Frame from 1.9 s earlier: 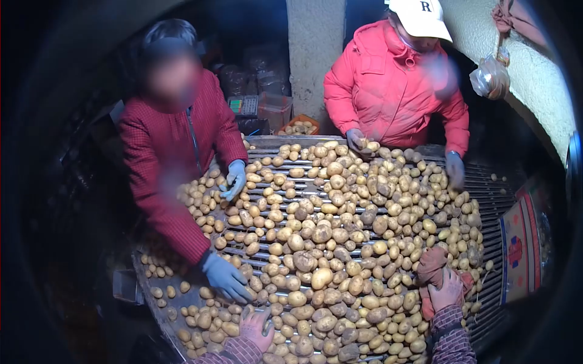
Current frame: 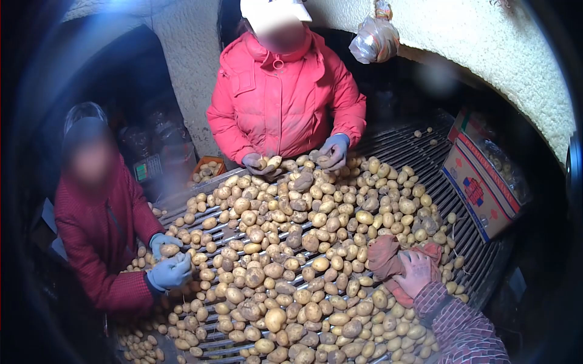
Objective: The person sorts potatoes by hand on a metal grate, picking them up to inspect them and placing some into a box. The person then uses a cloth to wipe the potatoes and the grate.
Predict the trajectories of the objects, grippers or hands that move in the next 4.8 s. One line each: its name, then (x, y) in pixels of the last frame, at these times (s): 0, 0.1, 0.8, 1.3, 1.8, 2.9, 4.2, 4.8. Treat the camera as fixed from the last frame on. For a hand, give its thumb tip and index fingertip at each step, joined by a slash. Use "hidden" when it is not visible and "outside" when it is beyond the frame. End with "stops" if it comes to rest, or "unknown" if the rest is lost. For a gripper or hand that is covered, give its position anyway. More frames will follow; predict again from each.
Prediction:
reddish cloth: hidden hidden (424, 244) (424, 249) (488, 203) (424, 222) (444, 250) (300, 327)

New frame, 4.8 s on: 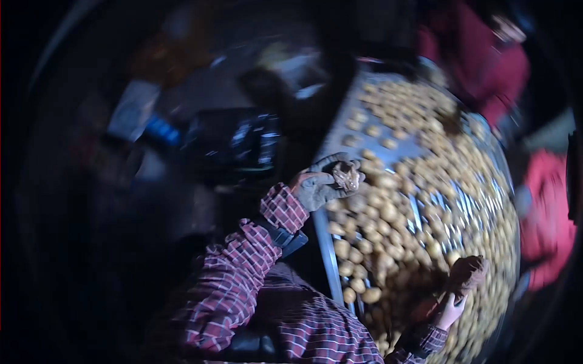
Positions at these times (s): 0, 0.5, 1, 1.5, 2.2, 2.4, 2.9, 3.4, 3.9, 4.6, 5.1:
reddish cloth: (463, 280) (400, 205) (385, 203) (425, 299) (419, 352) (428, 349) (426, 339) (423, 339) (428, 340) (452, 335) (481, 313)
dark rotten potato: (346, 176) (205, 201) hidden hidden hidden hidden hidden hidden hidden hidden hidden
left hand: (331, 182)/(346, 161) (191, 193)/(198, 190) (178, 171)/(187, 172) (319, 149)/(326, 149) (396, 240)/(412, 229) (398, 240)/(414, 229) (402, 242)/(416, 232) (402, 241)/(417, 229) (407, 244)/(420, 232) (406, 244)/(418, 232) (414, 247)/(423, 235)
right hand: (450, 293)/(462, 287) (384, 215)/(400, 204) (365, 213)/(378, 196) (420, 314)/(437, 307) (409, 363)/(427, 357) (418, 357)/(444, 355) (417, 345)/(433, 345) (416, 340)/(434, 340) (420, 343)/(438, 343) (443, 341)/(457, 343) (481, 313)/(484, 319)

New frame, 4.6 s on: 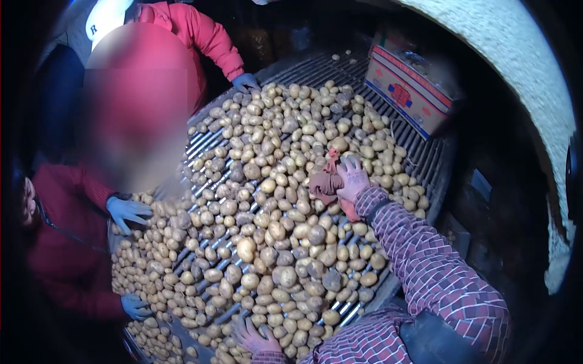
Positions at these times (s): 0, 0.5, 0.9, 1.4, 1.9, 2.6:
reddish cloth: (331, 184) (293, 143) (251, 251) (296, 238) (362, 146) (404, 198)
right hand: (341, 192)/(338, 168) (294, 145)/(299, 130) (259, 255)/(242, 243) (304, 236)/(292, 224) (364, 153)/(368, 144) (400, 213)/(409, 190)

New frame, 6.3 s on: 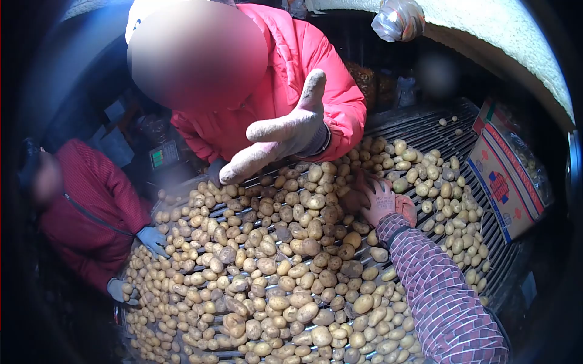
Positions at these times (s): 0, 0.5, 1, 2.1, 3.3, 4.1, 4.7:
reddish cloth: (372, 200) (373, 201) (372, 199) (377, 354) (399, 288) (355, 261) (292, 240)
right hand: (363, 207)/(362, 184) (364, 209)/(365, 188) (362, 208)/(363, 187) outside/(376, 347) (404, 296)/(392, 279) (346, 262)/(343, 241) (284, 250)/(277, 237)

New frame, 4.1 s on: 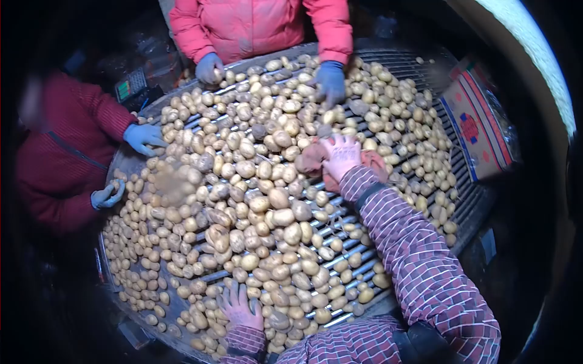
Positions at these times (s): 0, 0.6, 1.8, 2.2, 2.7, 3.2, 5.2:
reddish cloth: (335, 162) (273, 140) (354, 211) (282, 126) (280, 125) (282, 130) hidden
right hand: (327, 163)/(324, 142) (266, 151)/(258, 137) (355, 232)/(344, 213) (271, 126)/(271, 113) (270, 126)/(270, 108) (274, 131)/(272, 110) unknown

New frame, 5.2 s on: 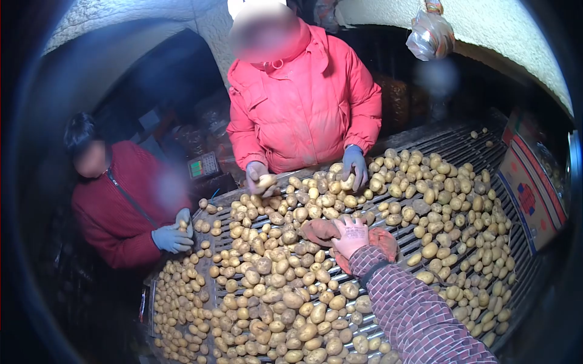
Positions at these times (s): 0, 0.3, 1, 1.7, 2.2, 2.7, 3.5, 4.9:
reddish cloth: hidden hidden (388, 308) (280, 257) (382, 338) (304, 328) (377, 303) (371, 295)

